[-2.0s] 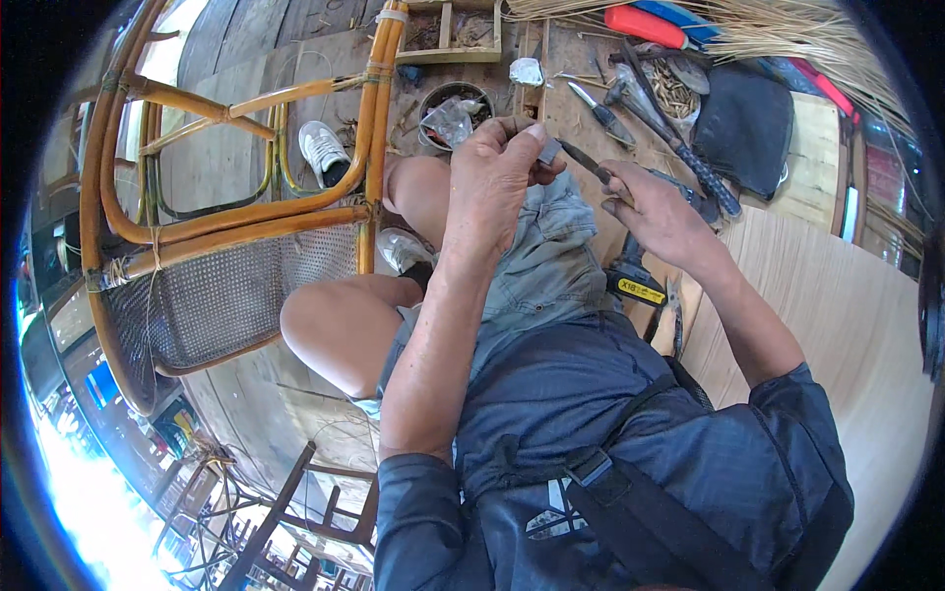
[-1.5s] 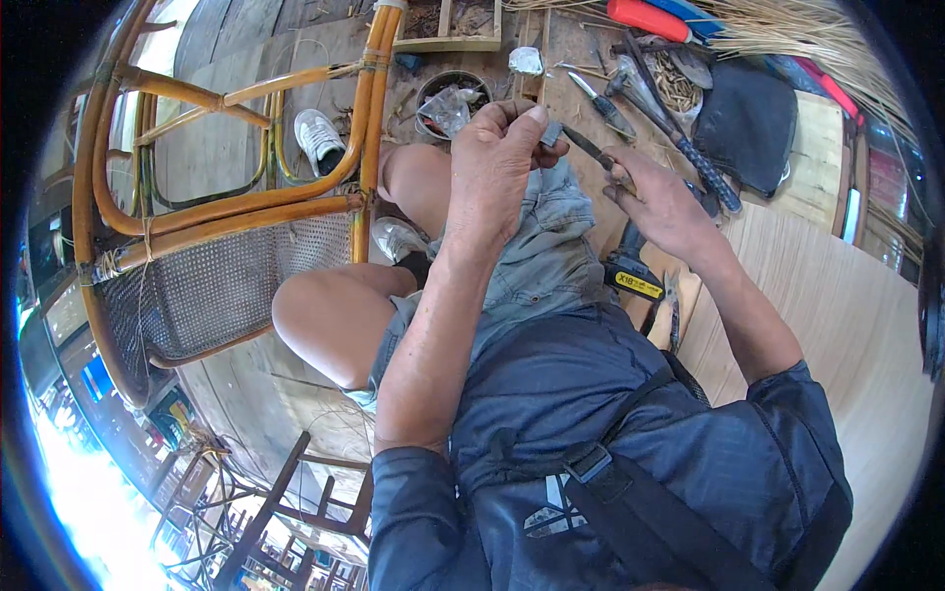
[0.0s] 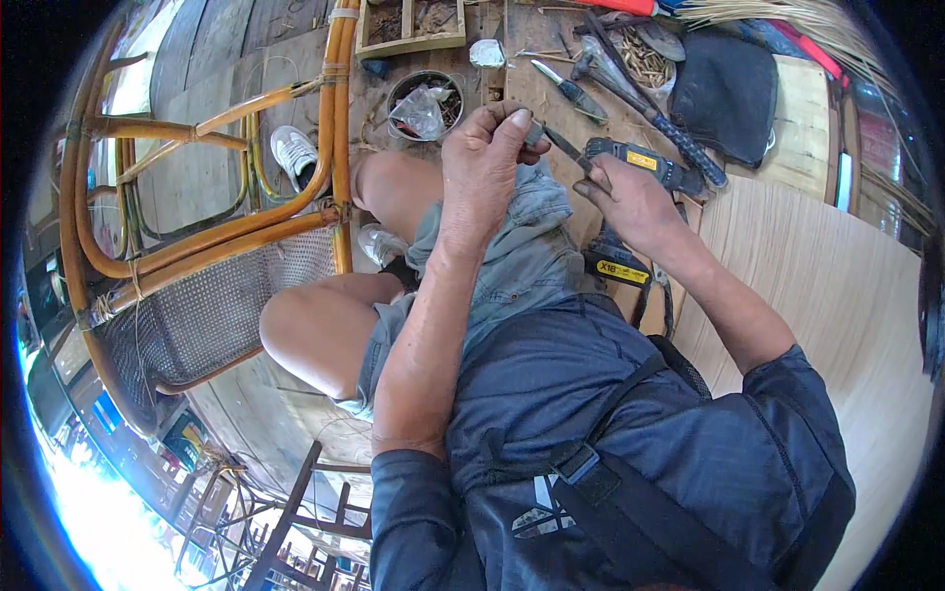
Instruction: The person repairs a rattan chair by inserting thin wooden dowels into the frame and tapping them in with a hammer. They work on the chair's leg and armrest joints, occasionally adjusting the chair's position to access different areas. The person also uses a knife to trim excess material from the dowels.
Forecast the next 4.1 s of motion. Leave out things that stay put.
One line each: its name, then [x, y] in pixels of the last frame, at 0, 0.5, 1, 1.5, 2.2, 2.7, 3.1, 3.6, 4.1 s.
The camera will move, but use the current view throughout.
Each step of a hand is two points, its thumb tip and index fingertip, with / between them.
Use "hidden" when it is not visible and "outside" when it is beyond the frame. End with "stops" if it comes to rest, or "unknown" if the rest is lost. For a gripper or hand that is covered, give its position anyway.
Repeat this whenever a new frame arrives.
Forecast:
knife with dark blade and wooden handle: [585, 164] [585, 166] [583, 170] [581, 165] [624, 150] [641, 124] [651, 127] stops
small grey strip of nails: [533, 134] [530, 137] [526, 143] [524, 139] [544, 128] [553, 123] [559, 130] [564, 131] [566, 113]
left hand: [524, 114]/[527, 111] [527, 115]/[528, 116] [522, 117]/[526, 121] [519, 115]/[523, 118] [541, 108]/[541, 114] [551, 109]/[555, 116] [556, 110]/[555, 115] [563, 115]/[561, 117] [558, 112]/[557, 109]
right hand: [582, 188]/[598, 181] [590, 191]/[600, 178] [583, 197]/[598, 181] [581, 191]/[595, 176] [622, 164]/[634, 154] [608, 128]/[612, 112] [575, 117]/[579, 127] [577, 121]/[580, 130] [599, 109]/[603, 111]

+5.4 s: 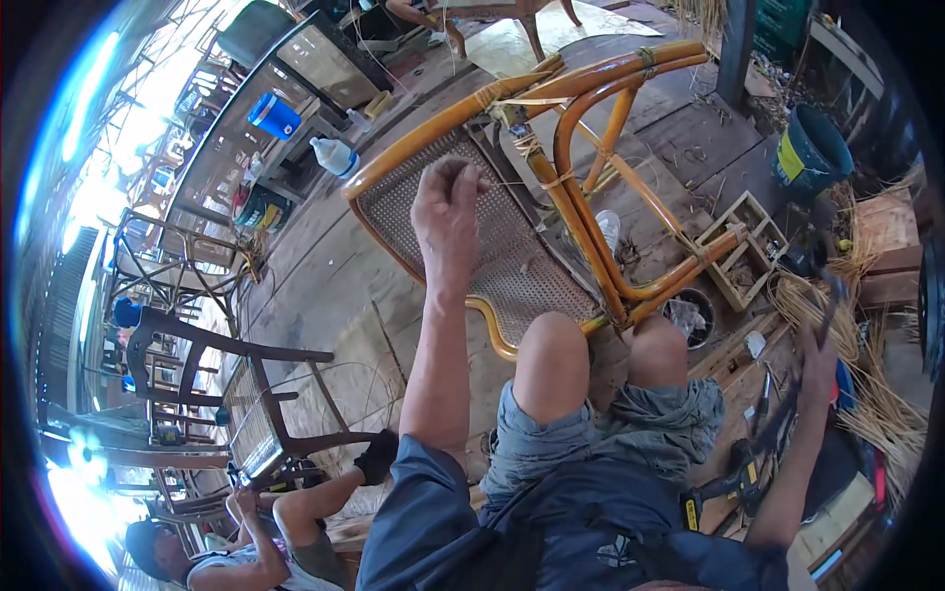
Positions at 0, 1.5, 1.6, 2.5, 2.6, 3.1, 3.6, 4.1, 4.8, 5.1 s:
rattan chair with woven cane back: [549, 199] [528, 194] [529, 193] [533, 204] [532, 206] [536, 205] [525, 203] [524, 208] [532, 201] [536, 199]
hammer with dark wrapped handle: [822, 332] [565, 182] [566, 185] [590, 204] [586, 206] [571, 208] [564, 205] [565, 205] [621, 364] [626, 289]
thin pale rattan strip: hidden [521, 141] [522, 142] [533, 152] [531, 155] [530, 161] [521, 167] [519, 171] [521, 156] [520, 150]
left hand: [470, 168]/[468, 165] [485, 112]/[490, 108] [485, 112]/[490, 108] [493, 121]/[497, 112] [491, 121]/[496, 111] [512, 153]/[511, 145] stops
right hand: [805, 327]/[802, 332] [540, 190]/[534, 160] [540, 192]/[535, 160] [559, 191]/[559, 209] [553, 192]/[555, 215] [539, 194]/[543, 212] [531, 193]/[538, 208] [530, 194]/[534, 208] [603, 373]/[605, 370] [598, 300]/[607, 273]

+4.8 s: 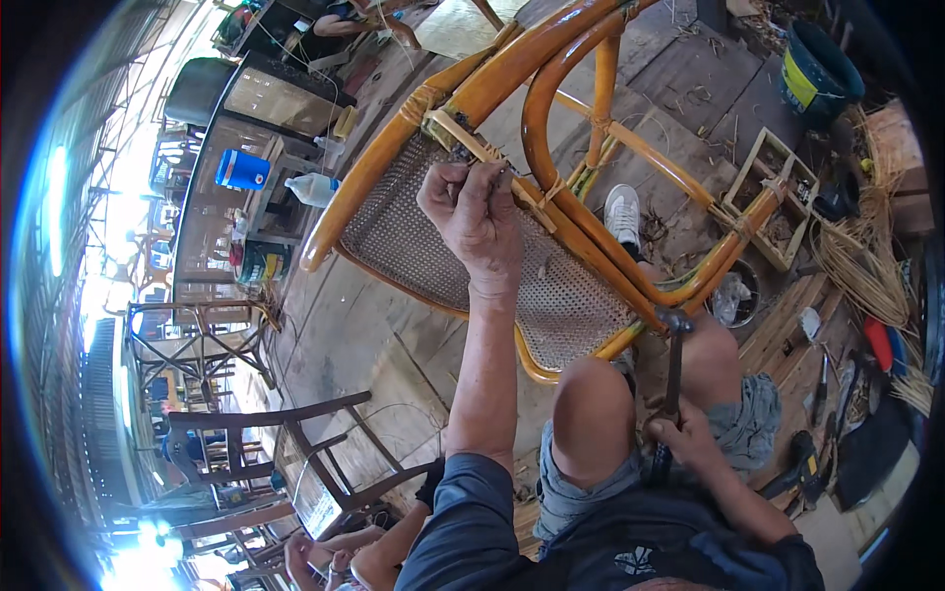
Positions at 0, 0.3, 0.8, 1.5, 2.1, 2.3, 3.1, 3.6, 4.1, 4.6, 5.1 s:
rattan chair with woven cane back: [534, 207] [537, 203] [530, 209] [532, 211] [531, 207] [527, 203] [513, 212] [518, 214] [514, 212] stops
hammer with dark wrapped handle: [672, 392] [674, 333] [634, 269] [611, 252] [618, 242] [578, 209] [592, 205] [611, 89] [549, 50] [509, 1] [546, 39]
thin pale rattan strip: [503, 177] [500, 169] [493, 168] [495, 168] [498, 162] [502, 158] [515, 164] [524, 162] [527, 163] stops
left hand: [502, 175]/[495, 165] [499, 178]/[490, 169] [503, 177]/[493, 165] [500, 176]/[485, 163] [500, 178]/[491, 165] [503, 178]/[495, 164] [521, 191]/[553, 204] [536, 194]/[573, 214] stops
right hand: [654, 413]/[655, 405] [641, 357]/[648, 317] [618, 310]/[617, 269] [603, 290]/[602, 291] [575, 261]/[593, 252] [548, 225]/[564, 226] [552, 219]/[554, 220] [596, 107]/[616, 114] [523, 48]/[587, 40] [485, 13]/[550, 7] [521, 56]/[584, 47]

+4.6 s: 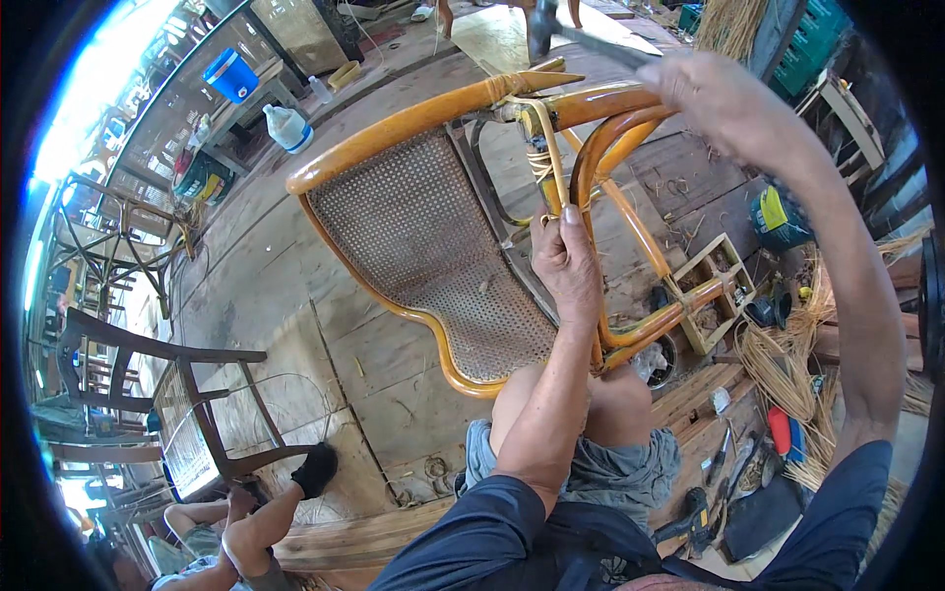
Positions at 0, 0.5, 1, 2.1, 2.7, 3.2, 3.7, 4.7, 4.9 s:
rattan chair with woven cane back: [534, 219] [539, 217] [541, 219] [540, 218] [544, 205] [557, 204] [560, 193] stops
hammer with dark wrapped handle: [657, 66] [657, 106] [703, 32] [679, 79] [614, 67] [615, 82] [621, 85] stops
thin pale rattan strip: [560, 180] [563, 181] [566, 174] [554, 182] [592, 176] [598, 188] [600, 184] [559, 196] [572, 200]
left hand: [570, 211]/[582, 243] [568, 210]/[581, 242] [577, 212]/[586, 243] [568, 216]/[580, 243] [504, 160]/[504, 104] [536, 155]/[525, 112] [519, 147]/[505, 99] [541, 128]/[538, 114] [554, 150]/[530, 107]
right hand: [644, 65]/[673, 87] [639, 108]/[673, 126] [641, 20]/[654, 41] [618, 58]/[634, 50] [588, 69]/[602, 72] [594, 77]/[610, 77] [596, 80]/[614, 82] stops

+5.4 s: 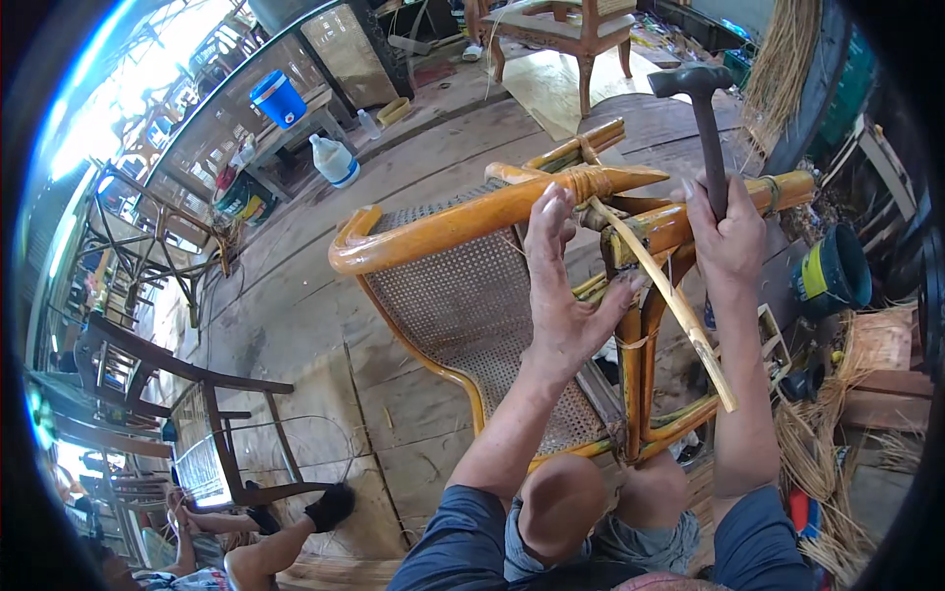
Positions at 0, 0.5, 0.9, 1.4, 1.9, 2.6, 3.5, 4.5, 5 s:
rattan chair with woven cane back: [591, 310] [596, 312] [614, 314] [641, 331] [627, 331] [643, 324] [622, 323] [623, 336] [628, 327]
hammer with dark wrapped handle: [716, 185] [713, 183] [712, 196] [720, 342] [813, 314] [747, 392] [645, 357] [660, 417] [653, 396]
thin pale rattan strip: [667, 293] [666, 317] [651, 340] [652, 351] [648, 350] [665, 345] [634, 315] [647, 336] [649, 327]
left hand: [637, 281]/[551, 197] [630, 272]/[629, 227] [599, 287]/[622, 242] [597, 299]/[611, 237] [596, 298]/[609, 231] [616, 299]/[619, 230] [626, 277]/[613, 221] [626, 261]/[614, 209] [623, 265]/[614, 211]
right hand: [686, 183]/[700, 184] [685, 181]/[699, 184] [681, 190]/[701, 198] [696, 331]/[699, 335] [784, 247]/[779, 222] [704, 389]/[685, 395] [617, 348]/[618, 354] [648, 445]/[645, 432] [647, 435]/[644, 429]

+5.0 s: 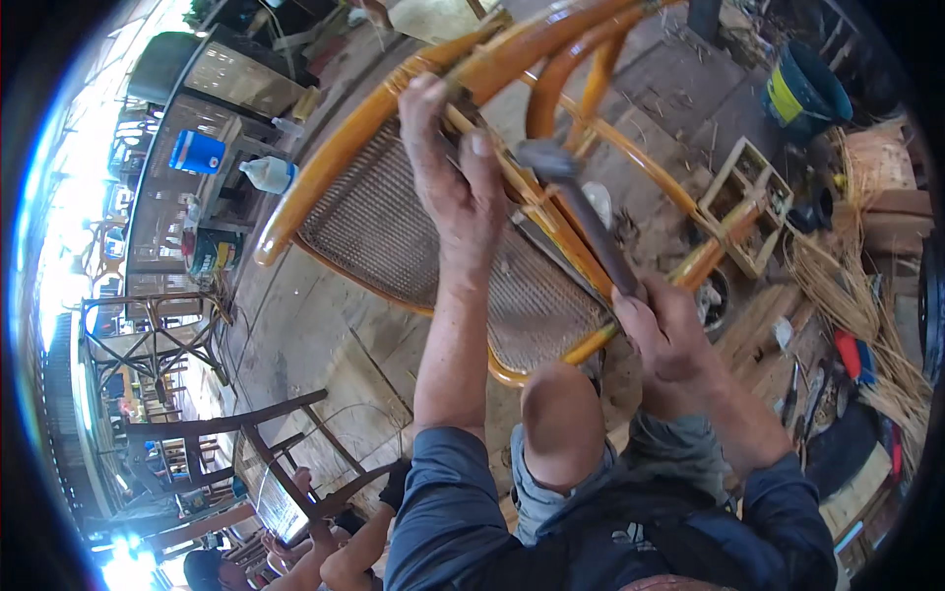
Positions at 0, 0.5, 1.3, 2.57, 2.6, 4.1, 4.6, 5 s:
rattan chair with woven cane back: [524, 199] [526, 202] [514, 207] [526, 209] [525, 210] [510, 209] [505, 213] [504, 216]
hammer with dark wrapped handle: [614, 266] [635, 270] [646, 288] [668, 253] [678, 245] [690, 286] [641, 253] [654, 256]
thin pale rattan strip: [529, 189] [534, 202] [527, 203] [541, 210] [540, 209] [531, 209] stops
right hand: [620, 313]/[621, 306] [623, 315]/[627, 307] [638, 332]/[632, 313] [668, 307]/[671, 280] [678, 310]/[678, 285] [645, 321]/[642, 278] [637, 300]/[643, 271] [630, 287]/[630, 269]

